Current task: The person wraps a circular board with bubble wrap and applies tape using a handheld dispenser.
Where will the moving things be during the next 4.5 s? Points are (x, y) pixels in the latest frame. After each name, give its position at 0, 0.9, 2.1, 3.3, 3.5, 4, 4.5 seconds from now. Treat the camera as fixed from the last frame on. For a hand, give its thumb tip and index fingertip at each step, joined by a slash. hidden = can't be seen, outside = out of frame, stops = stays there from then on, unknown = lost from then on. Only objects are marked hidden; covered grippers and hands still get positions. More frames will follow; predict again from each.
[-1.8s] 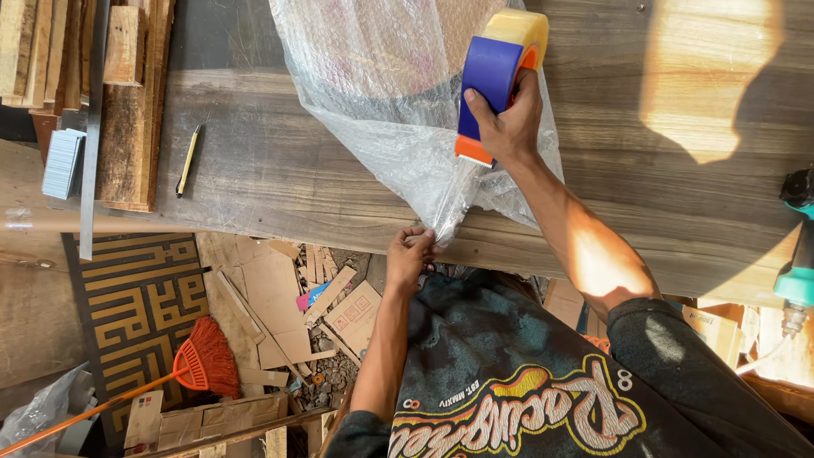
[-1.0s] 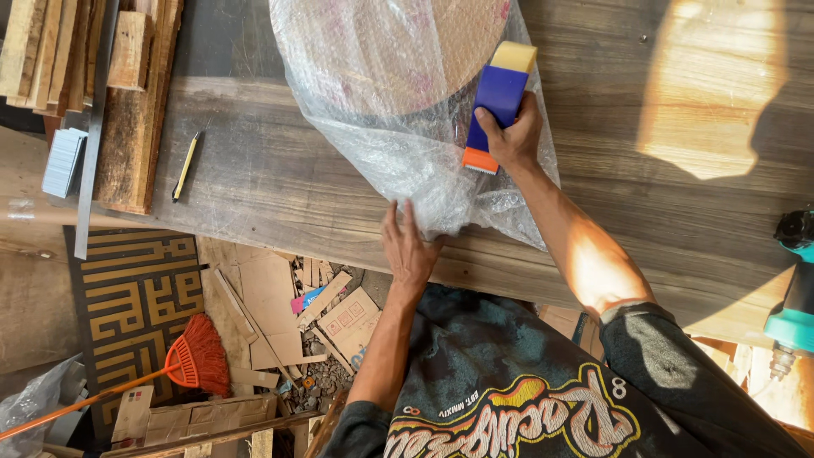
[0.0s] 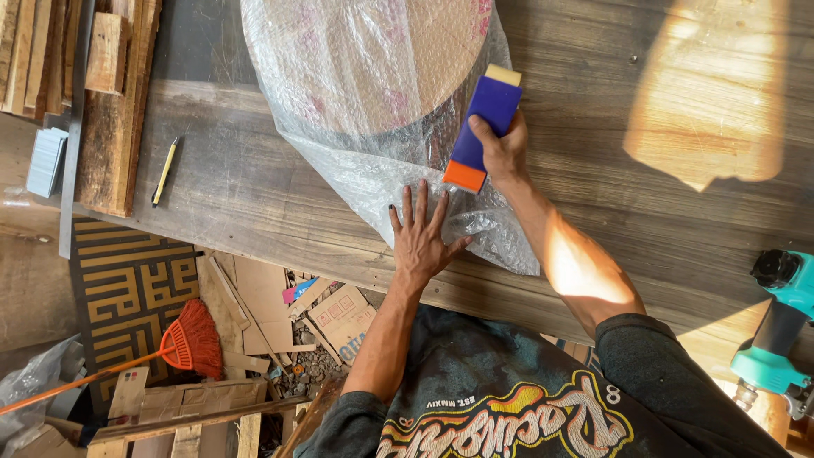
blue and orange tape dispenser: (486, 125) (496, 69) (575, 85) (586, 111) stops
circular board in bubble wrap: (375, 92) (377, 75) (391, 78) (395, 88) (395, 88) (381, 80) (377, 81)
left hand: (475, 239)/(445, 193) (451, 158)/(449, 165) (455, 164)/(455, 164) (444, 254)/(429, 214) (442, 247)/(433, 205) (448, 225)/(445, 170) (448, 230)/(434, 184)
right hand: (465, 114)/(487, 115) (455, 113)/(495, 95) (517, 118)/(550, 85) (462, 198)/(460, 173) (467, 214)/(467, 180) (465, 226)/(468, 199) (537, 141)/(565, 103)

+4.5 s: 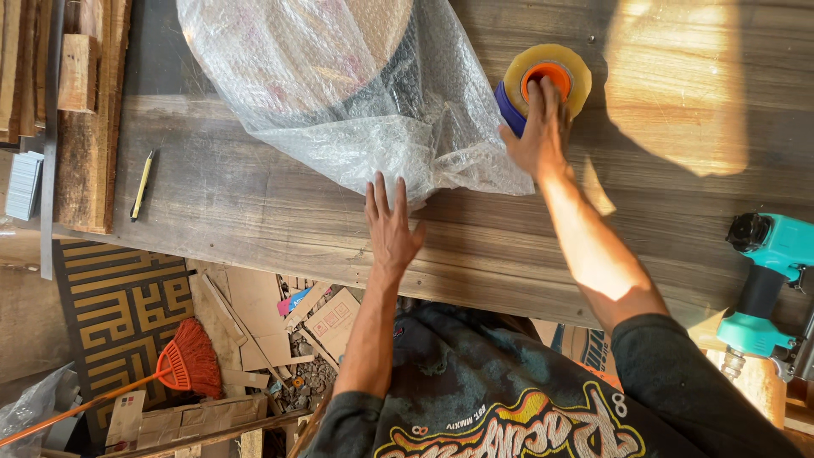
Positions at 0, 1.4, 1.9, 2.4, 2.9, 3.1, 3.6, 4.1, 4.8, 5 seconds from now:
blue and orange tape dispenser: (543, 89) (409, 156) (363, 122) (350, 117) (350, 108) (348, 105) (351, 116) (341, 120) (352, 103) (349, 117)
circular board in bubble wrap: (331, 76) (333, 101) (333, 101) (321, 88) (310, 78) (307, 76) (305, 72) (317, 58) (315, 46) (315, 45)
left hand: (423, 223)/(402, 177) (429, 234)/(430, 234) (437, 243)/(437, 242) (425, 206)/(428, 206) (421, 206)/(372, 194) (427, 197)/(375, 171) (410, 187)/(414, 187) (403, 195)/(409, 191) (394, 189)/(405, 185) (391, 189)/(402, 186)
right hand: (500, 127)/(523, 88) (389, 159)/(406, 148) (364, 153)/(368, 118) (357, 164)/(370, 124) (360, 162)/(372, 120) (358, 164)/(371, 118) (346, 179)/(373, 147) (336, 181)/(354, 149) (345, 171)/(371, 131) (342, 185)/(369, 151)

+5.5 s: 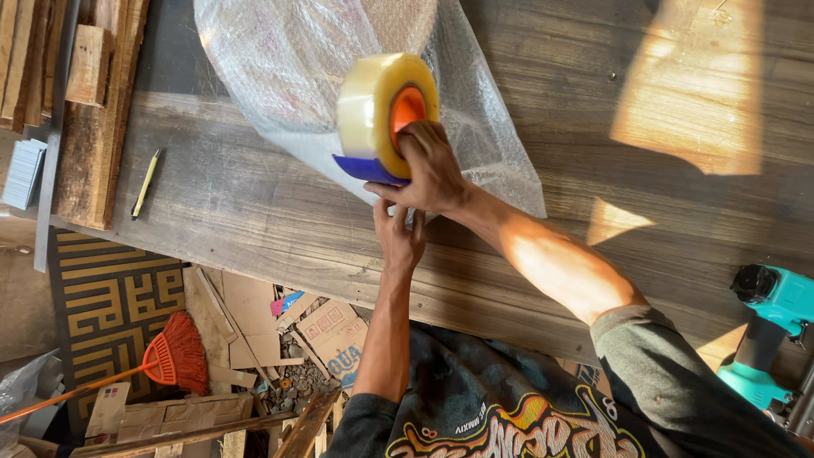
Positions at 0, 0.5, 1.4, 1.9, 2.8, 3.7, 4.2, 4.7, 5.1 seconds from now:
blue and orange tape dispenser: (385, 121) (481, 142) (558, 247) (558, 247) (558, 247) (558, 240) (549, 253) (386, 188) (341, 185)
circular board in bubble wrap: (337, 76) (339, 76) (341, 85) (352, 98) (353, 96) (314, 107) (311, 127) stops
left hand: (421, 207)/(409, 203) (415, 180)/(376, 153) (421, 235)/(388, 221) (412, 231)/(398, 223) (381, 222)/(367, 201) (463, 221)/(457, 206) (472, 276)/(477, 245) (348, 248)/(357, 246) (264, 266)/(269, 269)
right hand: (368, 183)/(399, 157) (450, 187)/(486, 145) (442, 264)/(459, 229) (419, 194)/(441, 198) (435, 232)/(443, 221) (504, 254)/(543, 231) (515, 236)/(547, 240) (384, 173)/(397, 185) (343, 160)/(361, 173)

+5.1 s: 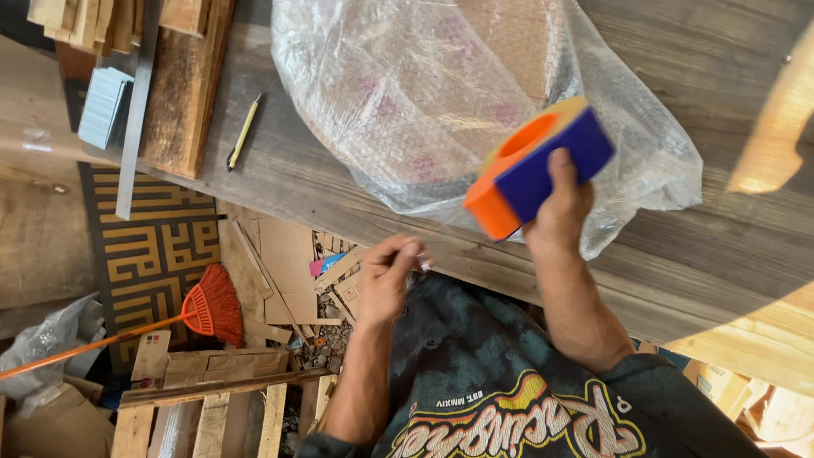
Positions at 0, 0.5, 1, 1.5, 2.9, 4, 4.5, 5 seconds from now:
blue and orange tape dispenser: (541, 165) (601, 143) (633, 134) (640, 148) (601, 116) (709, 83) (711, 76) (678, 19)
circular board in bubble wrap: (452, 99) (452, 99) (436, 98) (434, 90) (442, 75) (452, 61) (457, 60) (457, 55)
left hand: (410, 242)/(414, 245) (359, 228)/(365, 227) (378, 189)/(381, 186) (379, 193)/(337, 168) (474, 186)/(464, 145) (554, 143)/(550, 118) (562, 126)/(551, 143) (564, 128)/(549, 142)
right hand: (552, 138)/(554, 152) (583, 156)/(636, 138) (611, 156)/(671, 133) (621, 167)/(677, 148) (561, 121)/(603, 118) (654, 93)/(706, 93) (693, 66)/(720, 65) (575, 60)/(632, 60)

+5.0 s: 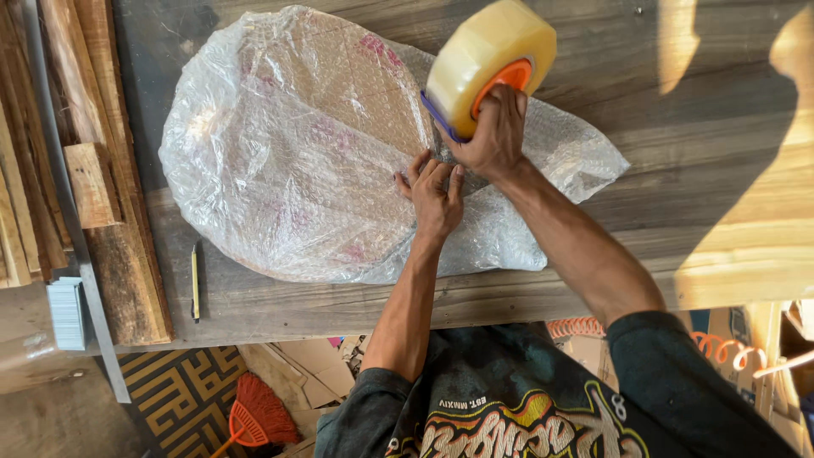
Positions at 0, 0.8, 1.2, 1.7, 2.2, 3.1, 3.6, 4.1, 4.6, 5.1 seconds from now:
blue and orange tape dispenser: (490, 70) (672, 111) (711, 141) (704, 144) stops
circular board in bubble wrap: (337, 153) (333, 152) (340, 154) (329, 162) (335, 171) (341, 173) (345, 176) (337, 178) (328, 173) (416, 109)
left hand: (463, 167)/(458, 182) (484, 169)/(460, 135) (505, 202)/(467, 175) (526, 230)/(462, 229) (512, 223)/(448, 255) (485, 244)/(471, 258) (513, 241)/(514, 263) (497, 256)/(493, 268) (489, 256)/(456, 244) (516, 241)/(499, 215)
right hand: (434, 120)/(481, 102) (601, 142)/(659, 128) (644, 156)/(690, 133) (553, 164)/(565, 145) (544, 219)/(536, 180) (508, 248)/(500, 217) (521, 251)/(513, 223) (530, 250)/(527, 208) (504, 239)/(503, 208) (545, 238)/(546, 208)

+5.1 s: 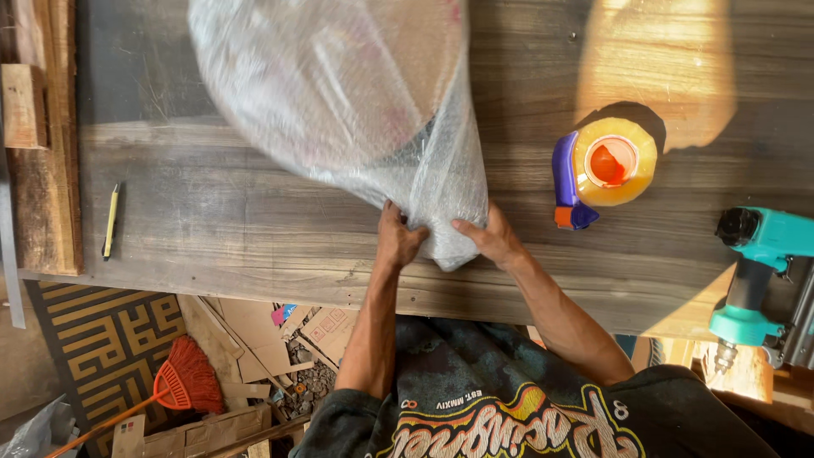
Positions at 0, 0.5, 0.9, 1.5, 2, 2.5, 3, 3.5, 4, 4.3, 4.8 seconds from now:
blue and orange tape dispenser: (605, 168) (605, 168) (605, 168) (608, 161) (557, 186) (506, 178) (561, 202) (553, 237) (486, 233) (512, 247) (432, 238)
circular board in bubble wrap: (346, 87) (421, 94) (418, 105) (400, 96) (390, 85) stops
strip of clear tape: hidden hidden hidden hidden hidden hidden (453, 267) (398, 269) (349, 319) (327, 284) (304, 303)
left hand: (421, 231)/(413, 204) (355, 220)/(345, 209) (344, 217)/(336, 220) (385, 226)/(338, 210) (514, 250)/(501, 216) (461, 247)/(458, 240) (431, 276)/(426, 268) (350, 280)/(345, 271) (338, 333)/(334, 338) (306, 300)/(308, 297) (281, 299)/(290, 292)
right hand: (441, 229)/(452, 204) (411, 260)/(410, 236) (413, 263)/(412, 249) (549, 174)/(595, 143) (548, 182)/(578, 153) (498, 167)/(540, 139) (563, 177)/(604, 176) (549, 226)/(623, 254) (438, 230)/(463, 236) (462, 247)/(496, 223) (315, 332)/(299, 266)

